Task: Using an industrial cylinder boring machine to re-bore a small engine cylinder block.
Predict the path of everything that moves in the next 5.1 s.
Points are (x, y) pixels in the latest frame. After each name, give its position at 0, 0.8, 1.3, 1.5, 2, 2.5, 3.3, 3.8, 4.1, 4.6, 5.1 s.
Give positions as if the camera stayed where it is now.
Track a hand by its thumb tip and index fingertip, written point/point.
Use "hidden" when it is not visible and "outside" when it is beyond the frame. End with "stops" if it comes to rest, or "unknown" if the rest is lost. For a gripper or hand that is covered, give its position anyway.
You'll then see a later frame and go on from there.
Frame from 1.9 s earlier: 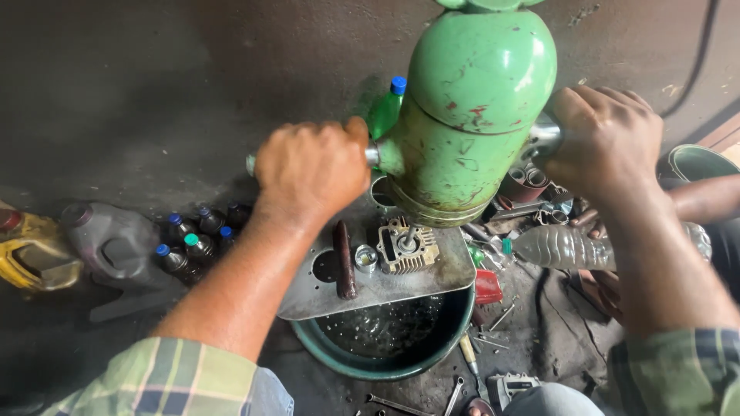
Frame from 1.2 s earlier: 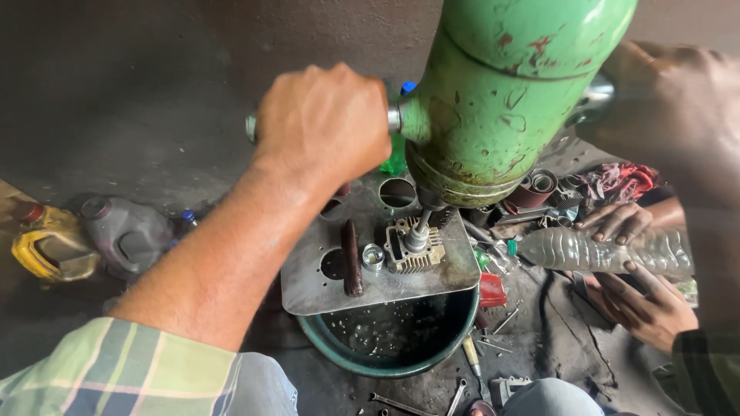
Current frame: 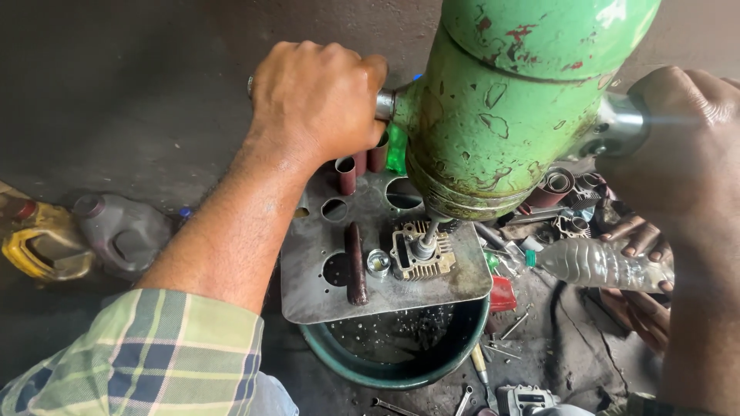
green two-handled boring drill: (515, 87) (529, 122) (527, 74) (523, 74) (530, 73) (522, 65) (526, 69) (504, 48) stops
metal honing mandrel with maroon sandpaper: (423, 247) (428, 245) (423, 234) (424, 234) (423, 233) (427, 231) (433, 229) (437, 238) (439, 243) (445, 216) (338, 237)
dark oil bottle with teal cap: hidden hidden hidden hidden hidden hidden (472, 186) (472, 186) (472, 186) (472, 186) (474, 203)
finned engine cylinder block: (422, 252) (422, 252) (422, 252) (422, 252) (422, 252) (422, 252) (422, 252) (422, 252) (440, 249) (442, 249) (430, 253)
left hand: (366, 118)/(363, 88) (393, 157)/(387, 165) (368, 114)/(360, 102) (363, 100)/(366, 83) (374, 114)/(367, 111) (369, 96)/(367, 92) (412, 82)/(418, 44) (395, 175)/(410, 151) (422, 266)/(419, 220) (436, 240)/(423, 210) (328, 243)/(325, 236)
right hand: (610, 136)/(640, 112) (575, 114)/(608, 103) (608, 130)/(632, 79) (617, 130)/(641, 66) (576, 127)/(600, 46) (575, 138)/(610, 66) (493, 236)/(507, 191) (418, 241)/(442, 228) (444, 249)/(437, 236) (466, 221)/(448, 191) (494, 186)/(486, 176)

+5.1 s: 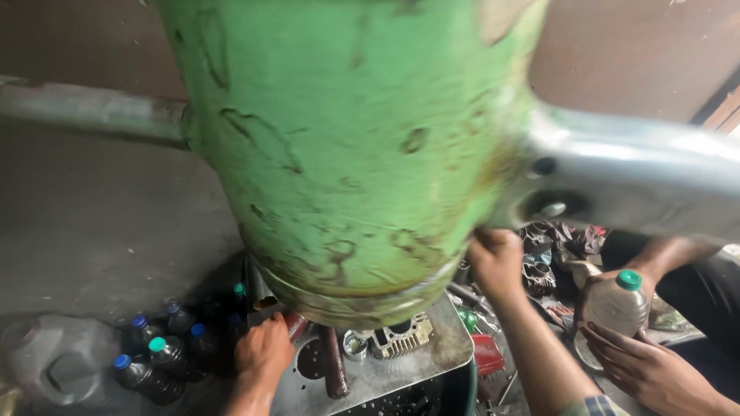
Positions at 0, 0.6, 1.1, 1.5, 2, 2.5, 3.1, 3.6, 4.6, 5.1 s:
metal honing mandrel with maroon sandpaper: (294, 325) (282, 337) (270, 350) stops
dark oil bottle with teal cap: (437, 263) (443, 290) (490, 372) (509, 366) (505, 351) (482, 355) (449, 369) (468, 362) (480, 346) (483, 318)
small silver piston: (355, 344) (355, 344) hidden hidden hidden (349, 349) (358, 340) (381, 336) (387, 327) (383, 311)
finned engine cylinder block: (400, 333) (400, 333) (404, 328) (403, 329) (409, 326) (391, 347) stops
left hand: (282, 334)/(278, 325) (324, 321)/(308, 306) (386, 331)/(390, 328) (382, 327)/(384, 326) (383, 319)/(385, 323) (340, 349)/(345, 324) (370, 352)/(367, 315) (392, 343)/(389, 313) (402, 312)/(388, 311) (385, 307)/(390, 294)
right hand: (451, 246)/(441, 236) (438, 270)/(460, 243) (519, 396)/(524, 367) (550, 388)/(544, 360) (536, 372)/(532, 348) (508, 393)/(511, 355) (496, 399)/(485, 362) (503, 387)/(503, 359) (512, 365)/(504, 339) (483, 365)/(504, 321)

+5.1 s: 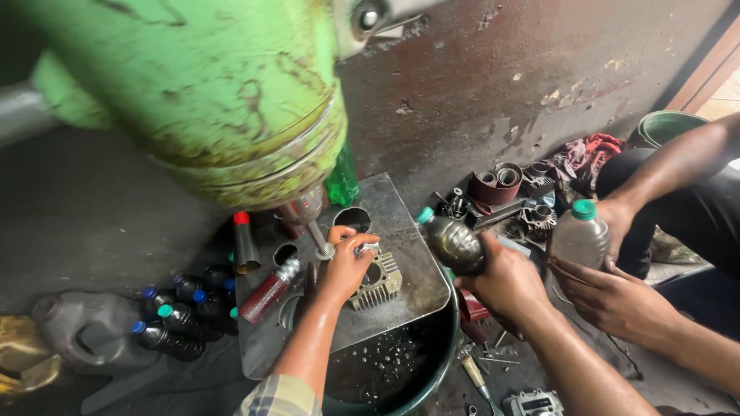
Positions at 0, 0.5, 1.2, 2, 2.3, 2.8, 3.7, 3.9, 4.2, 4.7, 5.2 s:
dark oil bottle with teal cap: (456, 244) (459, 246) (410, 193) hidden hidden (406, 202) (406, 202) (406, 202) hidden hidden hidden
small silver piston: (367, 250) (373, 276) hidden hidden hidden hidden hidden hidden hidden hidden hidden
dark brown stick: (317, 285) (317, 285) (317, 285) (317, 285) (317, 285) (351, 270) (407, 246) (397, 242) (383, 265) (344, 242) (362, 253)
left hand: (373, 251)/(376, 238) (378, 287)/(376, 251) (389, 284)/(380, 252) (386, 270)/(379, 237) (374, 265)/(368, 235) (350, 291)/(337, 265) (371, 261)/(372, 253) (377, 274)/(373, 259) (383, 282)/(371, 253) (394, 271)/(379, 250) (405, 283)/(390, 268)
right hand: (459, 284)/(476, 246) (461, 286)/(481, 245) (397, 206)/(415, 183) (382, 281)/(392, 263) (391, 269)/(393, 261) (380, 277)/(410, 254) (401, 262)/(415, 239) (394, 259)/(406, 230) (383, 272)/(390, 237) (368, 240)/(361, 211) (363, 233)/(360, 212)

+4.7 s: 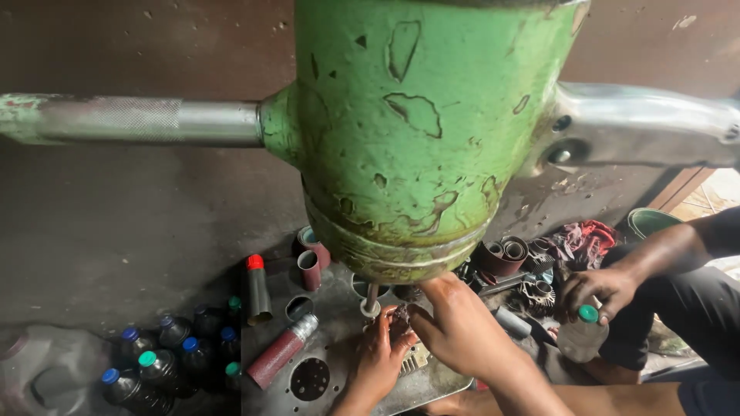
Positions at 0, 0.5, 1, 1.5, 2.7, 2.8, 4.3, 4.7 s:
metal honing mandrel with maroon sandpaper: (281, 351) (281, 351) (281, 351) (281, 351) (301, 337) (310, 338) (388, 393) (400, 405)
dark brown stick: (400, 320) (401, 324) (402, 327) (402, 329) (426, 309) (430, 321) stops
finned engine cylinder block: (408, 352) (408, 352) (408, 352) (406, 341) (391, 341) stops
left hand: (412, 334)/(396, 308) (414, 344)/(397, 324) (418, 340)/(397, 314) (411, 345)/(395, 320) (309, 356)/(291, 334) (316, 356)/(301, 345) unknown
right hand: (414, 314)/(407, 281) (383, 290)/(380, 265) (380, 255)/(386, 225) (381, 298)/(386, 274) (456, 331)/(443, 300) (447, 326)/(445, 292) (393, 370)/(387, 331) (389, 366)/(408, 374)

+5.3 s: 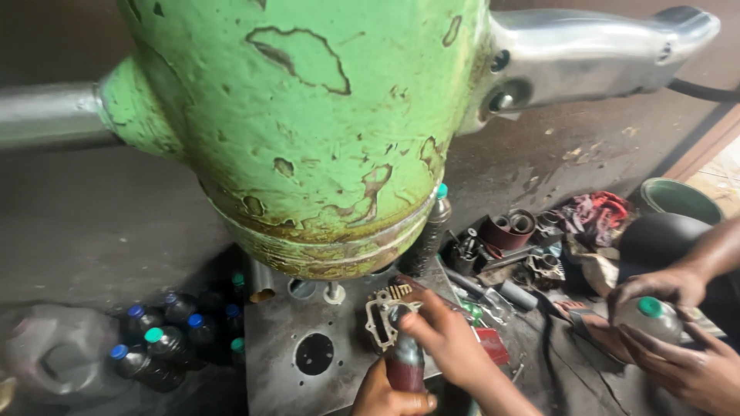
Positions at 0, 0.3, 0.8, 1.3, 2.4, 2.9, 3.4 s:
metal honing mandrel with maroon sandpaper: (406, 358) (385, 340) (395, 367) (396, 307) (404, 301) (394, 311) hidden
left hand: outside/(405, 375) (418, 355)/(384, 314) (399, 387)/(420, 343) (420, 331)/(399, 292) (416, 324)/(400, 280) (412, 328)/(406, 298) (409, 327)/(402, 298)
right hand: (400, 320)/(404, 318) (402, 338)/(402, 334) (412, 376)/(387, 329) (422, 312)/(424, 268) (439, 355)/(420, 302) (446, 345)/(424, 303) (443, 355)/(422, 297)

